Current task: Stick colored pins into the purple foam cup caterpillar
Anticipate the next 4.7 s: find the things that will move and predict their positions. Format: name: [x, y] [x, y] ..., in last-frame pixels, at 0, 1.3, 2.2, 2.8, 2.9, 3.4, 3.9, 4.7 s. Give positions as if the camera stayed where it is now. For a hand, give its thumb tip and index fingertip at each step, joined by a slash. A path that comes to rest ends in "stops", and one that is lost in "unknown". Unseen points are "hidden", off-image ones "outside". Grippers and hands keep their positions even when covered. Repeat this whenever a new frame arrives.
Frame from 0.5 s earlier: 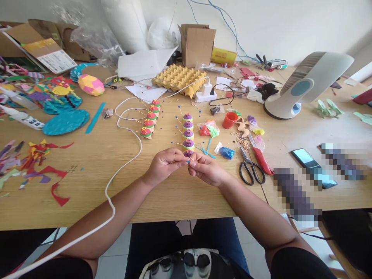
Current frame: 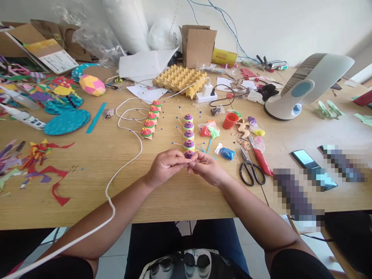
left hand: [188, 164]/[193, 163] [187, 163]/[189, 163] [186, 159]/[186, 160] [188, 161]/[188, 162] [186, 159]/[186, 160] [185, 159]/[183, 156] [183, 156]/[185, 154] [186, 160]/[185, 158]
right hand: [189, 163]/[192, 163] [189, 160]/[191, 162] [194, 156]/[195, 160] [192, 157]/[194, 161] [193, 156]/[195, 160] [197, 157]/[197, 161] [196, 157]/[197, 161] [194, 160]/[195, 164]

